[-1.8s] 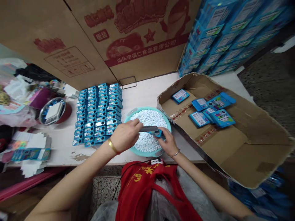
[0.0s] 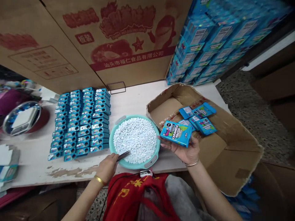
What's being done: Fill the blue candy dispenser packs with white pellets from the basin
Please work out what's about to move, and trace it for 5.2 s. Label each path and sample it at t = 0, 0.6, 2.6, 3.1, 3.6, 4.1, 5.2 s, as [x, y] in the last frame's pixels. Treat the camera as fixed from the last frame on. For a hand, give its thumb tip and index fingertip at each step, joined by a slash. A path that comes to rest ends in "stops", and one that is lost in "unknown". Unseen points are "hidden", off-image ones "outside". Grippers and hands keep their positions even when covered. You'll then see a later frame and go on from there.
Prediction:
metal scoop: [123, 156] [135, 144] hidden [134, 149] [127, 142] [133, 143] [132, 145]
blue candy dispenser pack: [176, 133] [155, 158] [149, 134] [145, 144] [147, 144] [154, 139] [143, 140]
left hand: [118, 161]/[123, 157] [135, 149]/[136, 144] unknown
right hand: [193, 134]/[169, 127] [164, 158]/[160, 152] [151, 140]/[155, 131] [153, 150]/[148, 141] [153, 149]/[149, 141] [156, 146]/[158, 138] [153, 147]/[147, 138]

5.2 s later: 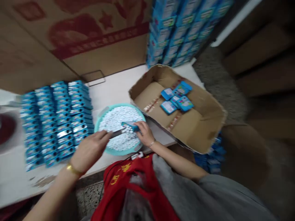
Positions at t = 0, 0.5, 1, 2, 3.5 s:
metal scoop: [117, 133] [108, 135] [123, 135] [116, 133] [81, 156]
blue candy dispenser pack: [130, 128] [136, 127] [144, 122] [133, 131] [91, 151]
left hand: [108, 141]/[115, 136] [104, 141]/[107, 137] [125, 138]/[126, 132] [108, 139]/[111, 139] [91, 159]/[82, 157]
right hand: [140, 132]/[133, 125] [142, 131]/[138, 125] [144, 129]/[146, 122] [137, 135]/[133, 128] [159, 152]/[157, 146]

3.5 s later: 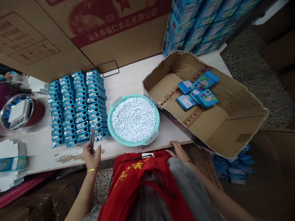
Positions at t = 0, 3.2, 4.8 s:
metal scoop: [92, 141] [125, 146] [130, 133]
left hand: [101, 145]/[93, 141] [127, 155]/[124, 150] [133, 134]/[132, 131]

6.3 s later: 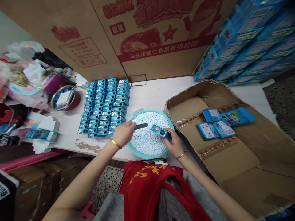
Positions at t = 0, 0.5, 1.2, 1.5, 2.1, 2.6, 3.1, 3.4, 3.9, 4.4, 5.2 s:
metal scoop: [141, 126] [147, 130] [153, 132] [140, 132] [144, 134] [151, 132] [139, 127] [147, 130] [146, 134] [154, 134] [139, 78]
blue candy dispenser pack: [162, 132] [171, 131] [160, 132] [166, 134] [167, 129] [160, 130] [165, 130] [168, 129] [164, 130] [158, 133] [138, 83]
blue candy dispenser pack: [212, 115] [212, 115] [212, 115] [212, 115] [212, 115] [212, 115] [212, 115] [212, 115] [212, 115] [212, 115] [206, 108]
left hand: [133, 130]/[135, 129] [147, 133]/[149, 129] [147, 134]/[149, 135] [133, 136]/[136, 135] [144, 136]/[145, 131] [143, 135]/[145, 134] [133, 131]/[135, 130] [147, 132]/[149, 130] [141, 138]/[143, 134] [146, 137]/[147, 139] [137, 83]/[137, 80]
right hand: [164, 137]/[164, 130] [170, 137]/[176, 130] [165, 138]/[161, 130] [167, 138]/[167, 130] [167, 135]/[172, 128] [165, 136]/[161, 128] [168, 136]/[168, 128] [170, 134]/[172, 127] [168, 136]/[168, 129] [163, 139]/[161, 131] [203, 100]/[214, 98]

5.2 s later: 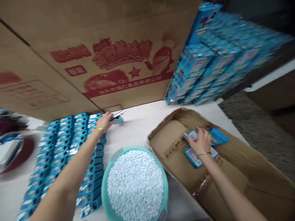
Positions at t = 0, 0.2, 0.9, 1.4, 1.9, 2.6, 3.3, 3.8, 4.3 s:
metal scoop: [118, 115] [113, 110] [151, 184] [129, 206] [131, 208] [135, 213] [134, 200] [140, 181] [139, 205]
blue candy dispenser pack: [192, 136] [193, 135] [172, 198] [168, 197] [152, 195] [161, 190] [156, 189] [164, 182] [155, 186]
left hand: [116, 121]/[115, 118] [112, 115]/[110, 111] [166, 210]/[155, 191] [126, 220]/[128, 210] [141, 197]/[142, 193] outside/[133, 209] [123, 215]/[125, 210] [139, 185]/[142, 177] [131, 218]/[133, 207]
right hand: [188, 133]/[196, 128] [185, 134]/[196, 129] [184, 201]/[180, 186] [171, 212]/[167, 192] [150, 193]/[149, 183] [167, 203]/[163, 191] [163, 201]/[158, 189] [166, 196]/[167, 182] [164, 198]/[157, 186]

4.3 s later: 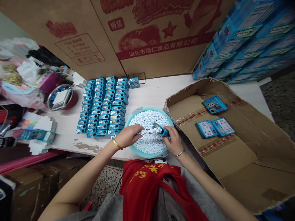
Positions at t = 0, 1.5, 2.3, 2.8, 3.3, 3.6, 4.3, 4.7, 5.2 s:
metal scoop: [148, 131] [149, 132] [143, 134] [146, 135] [151, 132] [154, 127] [135, 80] [138, 89] [139, 144]
blue candy dispenser pack: [161, 130] [160, 130] [167, 129] [168, 128] [157, 132] [157, 133] [134, 84] stops
blue candy dispenser pack: [214, 104] [214, 104] [214, 104] [214, 104] [214, 104] [214, 104] [208, 97] [205, 100] [188, 130]
left hand: [142, 135]/[144, 132] [142, 137]/[144, 133] [139, 137]/[142, 136] [143, 139]/[143, 135] [146, 136]/[146, 137] [147, 134]/[149, 126] [132, 85]/[133, 81] [134, 93]/[134, 92] [134, 149]/[138, 146]
right hand: [166, 136]/[163, 128] [165, 136]/[162, 128] [170, 135]/[170, 128] [169, 134]/[171, 127] [162, 138]/[159, 130] [161, 137]/[159, 129] [204, 98]/[214, 95] [202, 100]/[207, 98] [195, 132]/[194, 128]

